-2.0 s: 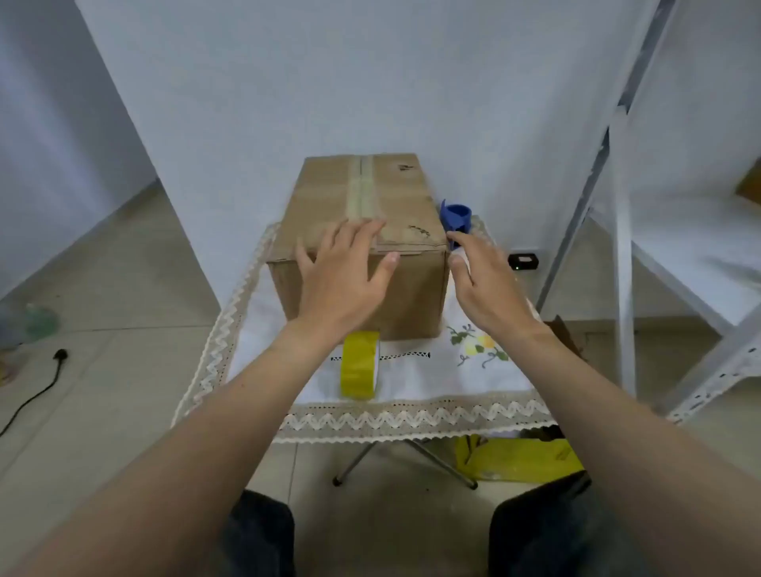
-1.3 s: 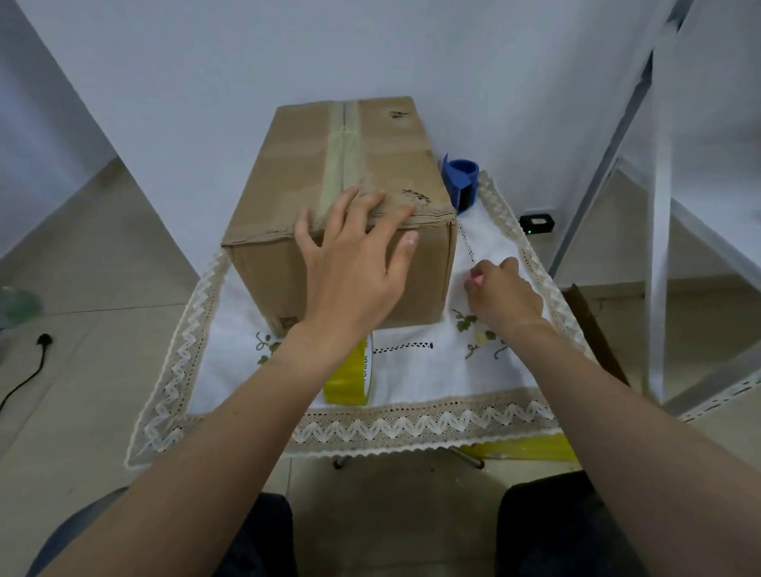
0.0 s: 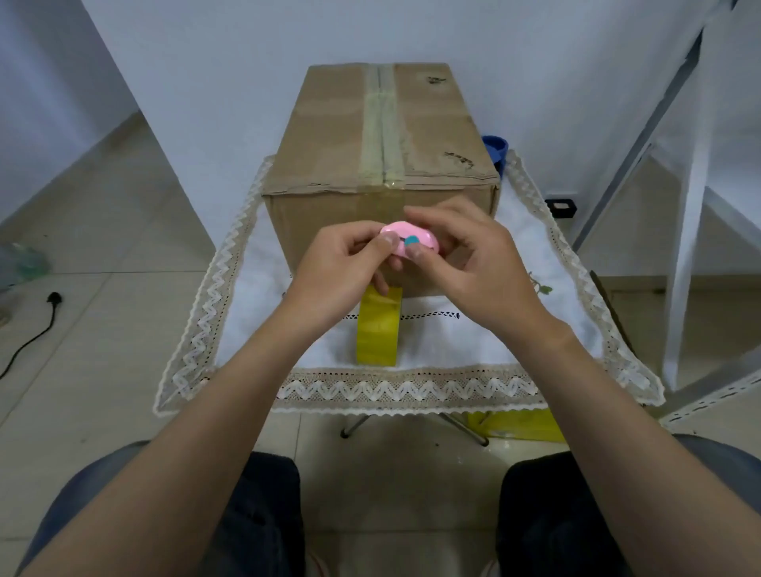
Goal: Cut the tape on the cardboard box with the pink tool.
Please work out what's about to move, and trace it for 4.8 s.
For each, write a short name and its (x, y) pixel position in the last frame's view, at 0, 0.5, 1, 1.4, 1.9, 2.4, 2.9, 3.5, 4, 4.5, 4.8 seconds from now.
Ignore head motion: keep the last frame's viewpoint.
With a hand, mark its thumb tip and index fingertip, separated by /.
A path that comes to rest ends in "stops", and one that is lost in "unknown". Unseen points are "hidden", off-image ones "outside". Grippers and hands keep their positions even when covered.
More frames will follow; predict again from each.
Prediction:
small pink cutter: (409, 238) (416, 247) (428, 256) (415, 270) (397, 284) (391, 285) (385, 281) (390, 279) (397, 280) (406, 281) (414, 281)
left hand: (390, 235)/(410, 248) (361, 272)/(356, 283) (386, 309)/(386, 283) (378, 297)/(382, 284) (385, 302)/(381, 285) (389, 310)/(380, 286) stops
right hand: (412, 244)/(405, 215) (407, 255)/(410, 250) (414, 260)/(406, 249) (397, 277)/(411, 261) (382, 290)/(384, 282) (377, 290)/(378, 282) (371, 285)/(372, 276) (373, 285)/(374, 274) (380, 285)/(382, 275) (387, 283)/(394, 278) (396, 283)/(404, 279)

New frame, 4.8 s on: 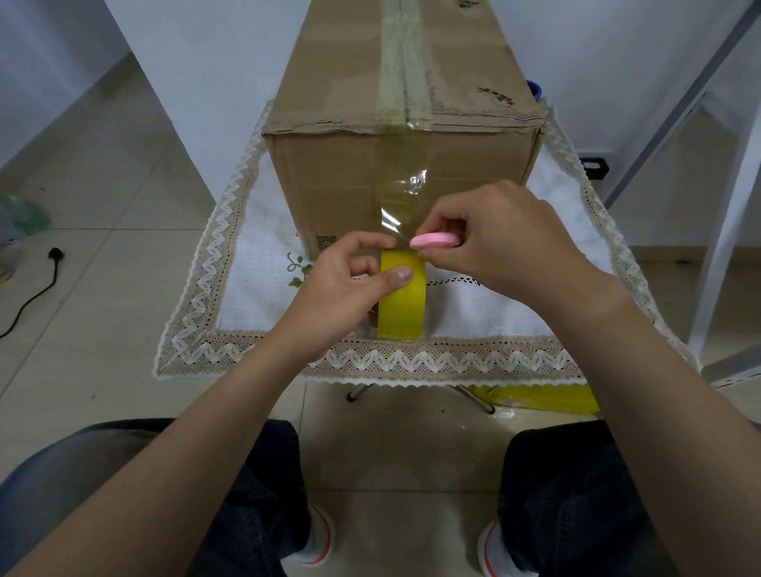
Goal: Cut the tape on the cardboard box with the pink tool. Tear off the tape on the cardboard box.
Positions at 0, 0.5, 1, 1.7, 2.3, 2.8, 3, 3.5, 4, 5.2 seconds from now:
small pink cutter: (436, 240) (523, 254) hidden hidden hidden hidden hidden hidden hidden hidden
yellow tape roll: (402, 296) (401, 297) (406, 299) (532, 255) (540, 231) (562, 222) stops
left hand: (405, 270)/(397, 245) (405, 269)/(391, 245) (413, 275)/(395, 246) (391, 241)/(397, 246) (392, 239)/(398, 248) (390, 239)/(396, 248) (389, 237)/(395, 247) (388, 239)/(393, 247) (393, 236)/(397, 242) (391, 233)/(394, 236)
right hand: (416, 242)/(425, 239) (516, 258)/(515, 264) (482, 238)/(494, 275) (521, 242)/(542, 252) (533, 232)/(532, 224) (416, 110)/(414, 93) (375, 119)/(373, 92) (379, 174)/(383, 103) (378, 188)/(390, 105) (391, 178)/(399, 100)

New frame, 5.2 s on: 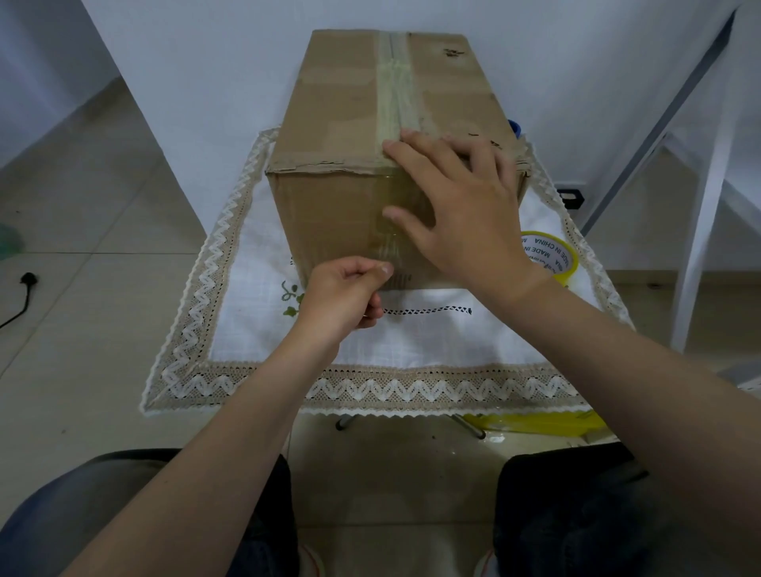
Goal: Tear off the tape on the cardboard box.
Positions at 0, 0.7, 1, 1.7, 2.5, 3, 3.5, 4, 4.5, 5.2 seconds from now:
right hand: (388, 213)/(395, 142) (377, 177)/(401, 161) (373, 211)/(399, 155) (396, 230)/(420, 152) (415, 191)/(421, 145) (407, 216)/(436, 154) (391, 228)/(442, 157) (388, 244)/(440, 158) (378, 229)/(442, 159) (407, 207)/(439, 158)

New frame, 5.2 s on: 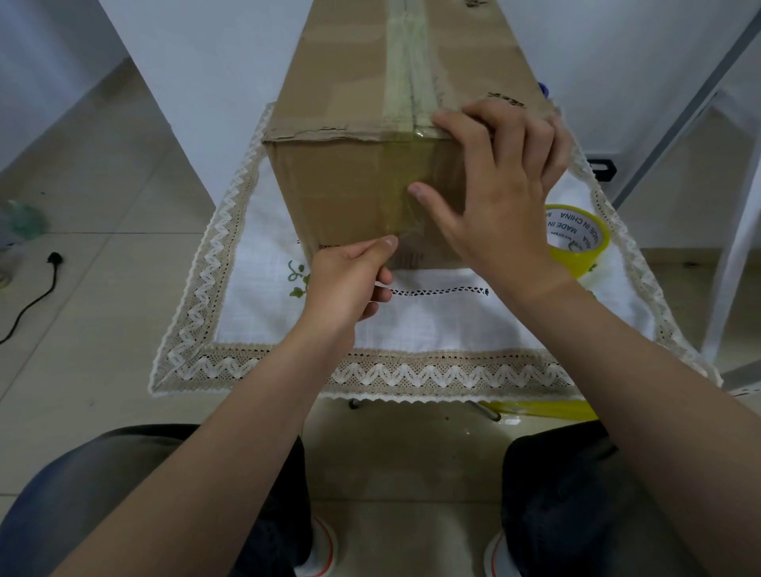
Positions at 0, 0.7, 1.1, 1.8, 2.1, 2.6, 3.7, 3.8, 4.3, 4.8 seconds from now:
left hand: (390, 235)/(396, 240) (406, 198)/(365, 111) (402, 228)/(358, 114) (399, 236)/(356, 111) (409, 186)/(355, 113) (385, 238)/(357, 112) (343, 147)/(381, 117) (342, 139)/(383, 113) (406, 120)/(374, 123) (392, 122)/(381, 115)
right hand: (417, 177)/(453, 121) (418, 204)/(455, 116) (422, 221)/(454, 116) (400, 236)/(453, 119) (418, 173)/(457, 121) (418, 237)/(455, 121) (374, 136)/(443, 123) (370, 135)/(447, 119) (416, 125)/(436, 126) (407, 123)/(439, 133)

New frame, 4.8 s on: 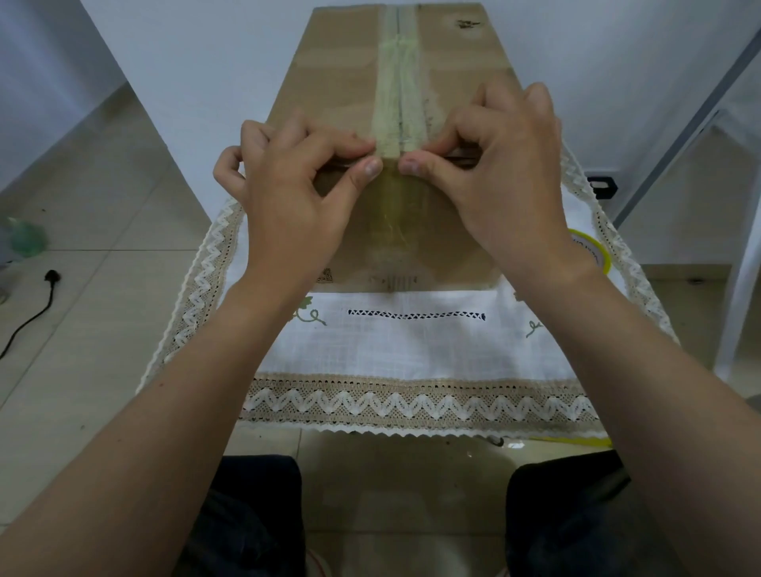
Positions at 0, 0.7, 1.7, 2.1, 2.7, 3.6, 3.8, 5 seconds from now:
left hand: (381, 151)/(371, 144) (409, 218)/(355, 150) (407, 224)/(355, 147) (404, 230)/(354, 149) (414, 233)/(352, 145) (400, 231)/(354, 148) (398, 240)/(355, 148) (402, 194)/(353, 152)
right hand: (396, 152)/(431, 162) (400, 196)/(447, 153) (413, 226)/(445, 150) (430, 234)/(445, 153) (433, 239)/(442, 157) (441, 232)/(442, 157) (443, 233)/(442, 157) (416, 174)/(452, 151)

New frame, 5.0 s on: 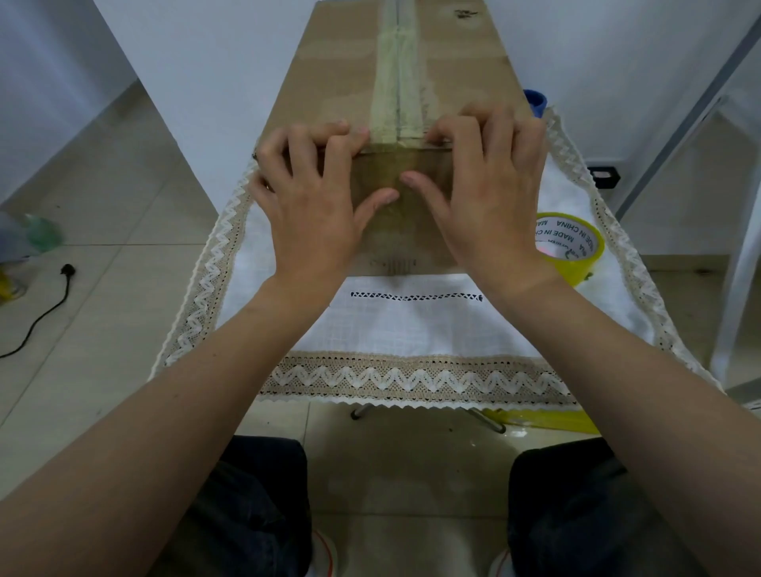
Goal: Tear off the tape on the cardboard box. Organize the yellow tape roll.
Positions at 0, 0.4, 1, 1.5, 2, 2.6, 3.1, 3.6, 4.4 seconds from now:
yellow tape roll: (567, 247) (567, 247) (567, 247) (567, 247) (567, 239) (466, 283) (428, 285) (433, 292) (434, 297)
left hand: (399, 180)/(352, 140) (404, 205)/(350, 138) (385, 242)/(344, 135) (460, 203)/(429, 144) (504, 253)/(501, 252) (464, 286)/(463, 282) (443, 303)/(435, 298) (447, 316)/(432, 321) (451, 320)/(429, 327)
right hand: (412, 160)/(446, 137) (405, 194)/(450, 141) (412, 235)/(441, 139) (534, 217)/(525, 193) (546, 224)/(558, 240) (467, 270)/(473, 245) (441, 283)/(452, 279) (441, 302)/(450, 302) (447, 300)/(454, 299)

